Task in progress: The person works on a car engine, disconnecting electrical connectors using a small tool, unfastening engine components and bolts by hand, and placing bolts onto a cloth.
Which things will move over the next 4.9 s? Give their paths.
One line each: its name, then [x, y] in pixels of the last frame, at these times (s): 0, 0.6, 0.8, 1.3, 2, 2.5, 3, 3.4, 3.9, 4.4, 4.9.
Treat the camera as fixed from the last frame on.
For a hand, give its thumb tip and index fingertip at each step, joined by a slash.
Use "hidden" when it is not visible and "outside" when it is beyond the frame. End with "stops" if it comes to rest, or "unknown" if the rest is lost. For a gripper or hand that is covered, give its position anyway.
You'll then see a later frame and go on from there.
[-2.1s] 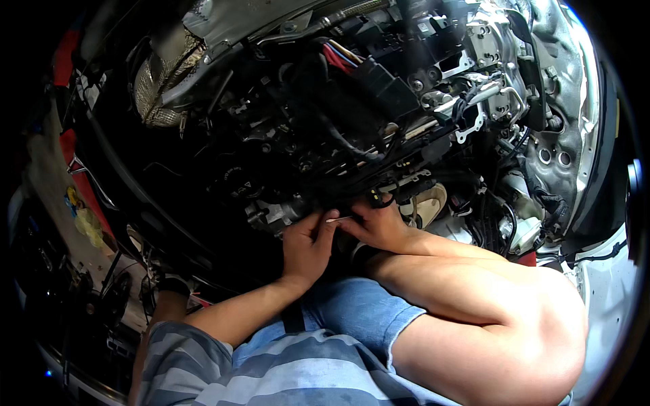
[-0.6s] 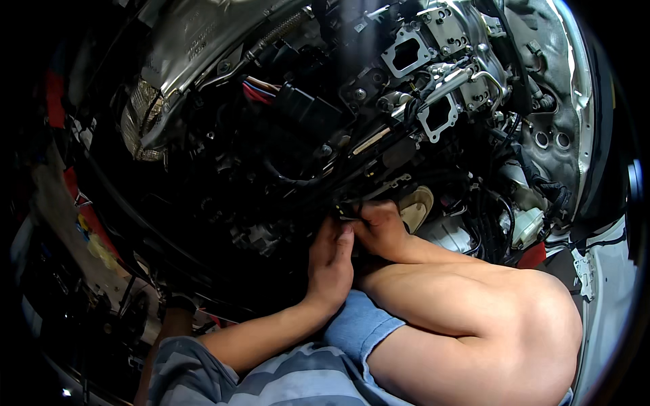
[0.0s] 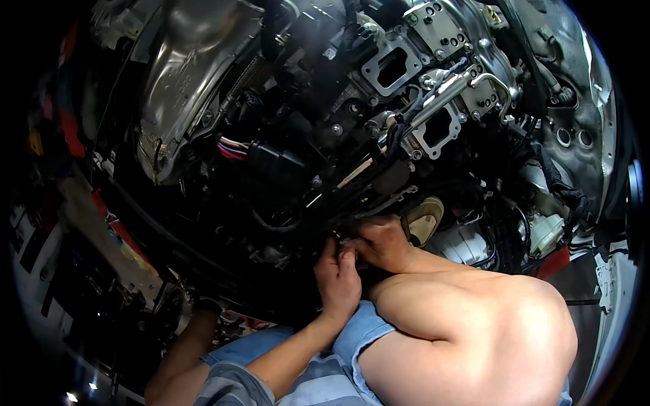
small screwdriver with translucent purple handle: [353, 240] [350, 241] [349, 249] [349, 250] [359, 247] [359, 242] hidden hidden hidden hidden [374, 208]
left hand: [346, 241]/[356, 239] [344, 241]/[354, 242] [344, 244]/[351, 246] [323, 243]/[335, 236] [340, 233]/[347, 241] [351, 239]/[356, 237] [347, 238]/[347, 247] [343, 242]/[348, 243] [331, 247]/[337, 242] [342, 241]/[347, 244] [358, 242]/[356, 220]
right hand: [348, 244]/[344, 230] [348, 243]/[354, 232] [354, 242]/[359, 236] [349, 248]/[342, 233] [354, 249]/[361, 241] [354, 246]/[357, 228] [358, 240]/[351, 230] [358, 239]/[350, 232] [343, 245]/[345, 224] [352, 250]/[353, 235] [357, 209]/[375, 203]

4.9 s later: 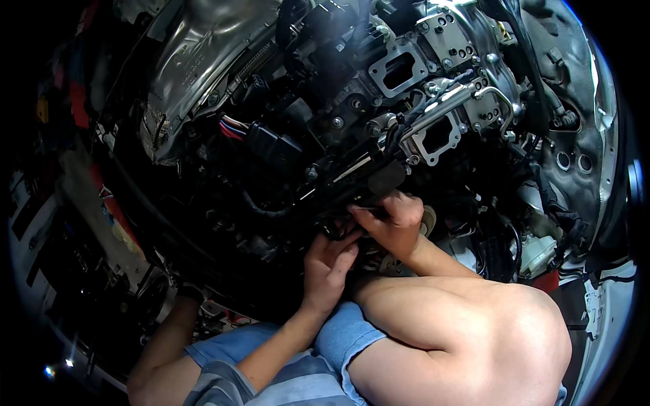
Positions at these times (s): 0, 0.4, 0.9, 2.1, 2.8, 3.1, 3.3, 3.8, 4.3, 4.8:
small screwdriver with translucent purple handle: [368, 209] [368, 207] [373, 198] [498, 96] [506, 131] [508, 144] [492, 151] [502, 140] [487, 96] [506, 151]
left hand: [348, 241]/[348, 220] [345, 217]/[352, 203] [327, 217]/[344, 213] [460, 187]/[463, 167] [447, 103]/[456, 68] [452, 102]/[463, 73] [451, 101]/[461, 73] [451, 103]/[462, 71] [451, 106]/[460, 73] [436, 87]/[451, 66]
right hand: [350, 208]/[369, 204] [355, 208]/[375, 205] [348, 202]/[367, 210] [492, 95]/[497, 91] [529, 95]/[519, 87] [501, 151]/[510, 141] [492, 141]/[503, 121] [488, 115]/[500, 111] [489, 91]/[486, 84] [501, 143]/[507, 141]

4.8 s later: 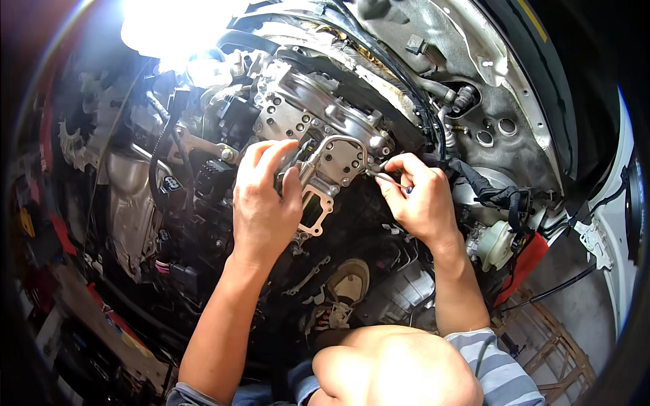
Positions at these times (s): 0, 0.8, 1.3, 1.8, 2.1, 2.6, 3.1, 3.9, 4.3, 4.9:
small screwdriver with translucent purple handle: [392, 182] [345, 155] [361, 149] [386, 169] [347, 216] [325, 218] [321, 195] [331, 206] [328, 202] [272, 215]
left hand: [290, 171]/[293, 145] [288, 173]/[291, 151] [297, 198]/[279, 163] [282, 186]/[278, 173] [286, 183]/[273, 183] [284, 177]/[272, 176] [288, 179]/[278, 170] [287, 197]/[275, 184] [274, 311]/[261, 293] [224, 318]/[209, 304]
right hand: [382, 178]/[391, 171] [352, 155]/[345, 144] [365, 151]/[350, 139] [384, 169]/[378, 163] [338, 209]/[334, 202] [305, 221]/[300, 219] [301, 195]/[299, 203] [309, 202]/[312, 199] [310, 190]/[304, 178] [273, 229]/[283, 211]

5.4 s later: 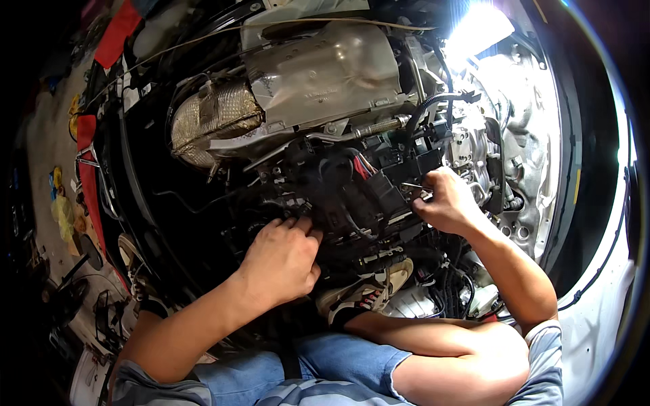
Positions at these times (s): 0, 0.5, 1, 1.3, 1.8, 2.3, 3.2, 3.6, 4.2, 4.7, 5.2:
small screwdriver with translucent purple handle: [422, 189] [422, 187] [447, 220] [427, 239] [386, 272] [411, 257] hidden hidden hidden hidden [443, 193]
left hand: [312, 261]/[312, 239] [295, 247]/[301, 233] [303, 259]/[314, 233] [302, 260]/[316, 236] [291, 252]/[313, 240] [304, 227]/[308, 230] [307, 253]/[310, 224] [307, 249]/[309, 220] [312, 251]/[320, 233] [438, 178]/[443, 165] [426, 172]/[439, 167]
right hand: [414, 198]/[427, 193] [414, 196]/[426, 189] [443, 211]/[443, 218] [382, 264]/[387, 259] [382, 255]/[387, 246] [396, 245]/[389, 246] [431, 170]/[427, 183] [432, 176]/[426, 185] [434, 180]/[430, 190] [444, 184]/[435, 194] [435, 185]/[425, 191]

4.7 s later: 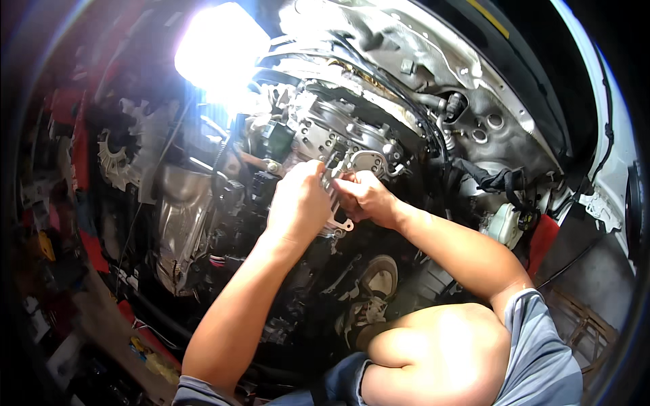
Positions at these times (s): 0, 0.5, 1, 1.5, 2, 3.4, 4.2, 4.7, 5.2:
small screwdriver with translucent purple handle: hidden [349, 182] [347, 174] [318, 225] [337, 266] [336, 323] [336, 313] [349, 316] [314, 321]
left hand: [318, 185]/[319, 166] [308, 189]/[319, 170] [313, 189]/[325, 177] [281, 270]/[285, 255] [334, 282]/[300, 259] [321, 284]/[342, 298] [321, 277]/[345, 285] [333, 281]/[359, 290] [293, 291]/[313, 290]
right hand: [335, 180]/[336, 195] [328, 188]/[331, 196] [334, 179]/[327, 169] [326, 217]/[299, 215] [340, 251]/[319, 242] [312, 228]/[323, 214] [311, 223]/[319, 215] [314, 222]/[312, 216] [320, 316]/[302, 305]

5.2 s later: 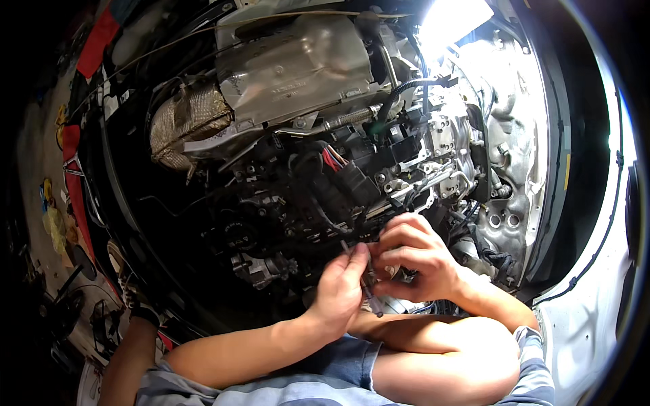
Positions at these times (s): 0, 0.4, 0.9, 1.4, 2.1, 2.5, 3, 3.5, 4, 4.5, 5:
small screwdriver with translucent purple handle: [364, 284] [340, 277] [310, 268] [280, 257] [248, 238] [248, 237] [246, 232] [243, 227] [241, 222] [220, 201] hidden
black wiring harness with plastic housing and connectors: [347, 185] [349, 197] [354, 195] [365, 191] [358, 165] [356, 168] [320, 164] [222, 96] [227, 110] [209, 101] [209, 101]
left hand: [357, 241]/[383, 252] [292, 254]/[288, 226] [314, 245]/[315, 240] [312, 221]/[295, 231] [279, 205]/[303, 221] [279, 206]/[303, 221] [215, 190]/[226, 212] [138, 89]/[169, 69] [288, 178]/[275, 200] [267, 142]/[248, 174] [296, 180]/[298, 194]
right hand: [380, 282]/[382, 262] [349, 225]/[364, 207] [356, 226]/[368, 198] [353, 223]/[368, 189] [345, 212]/[360, 211] [356, 201]/[368, 200] [369, 171]/[386, 163] [203, 61]/[249, 54] [261, 81]/[299, 39] [355, 208]/[362, 203] [355, 213]/[362, 206]

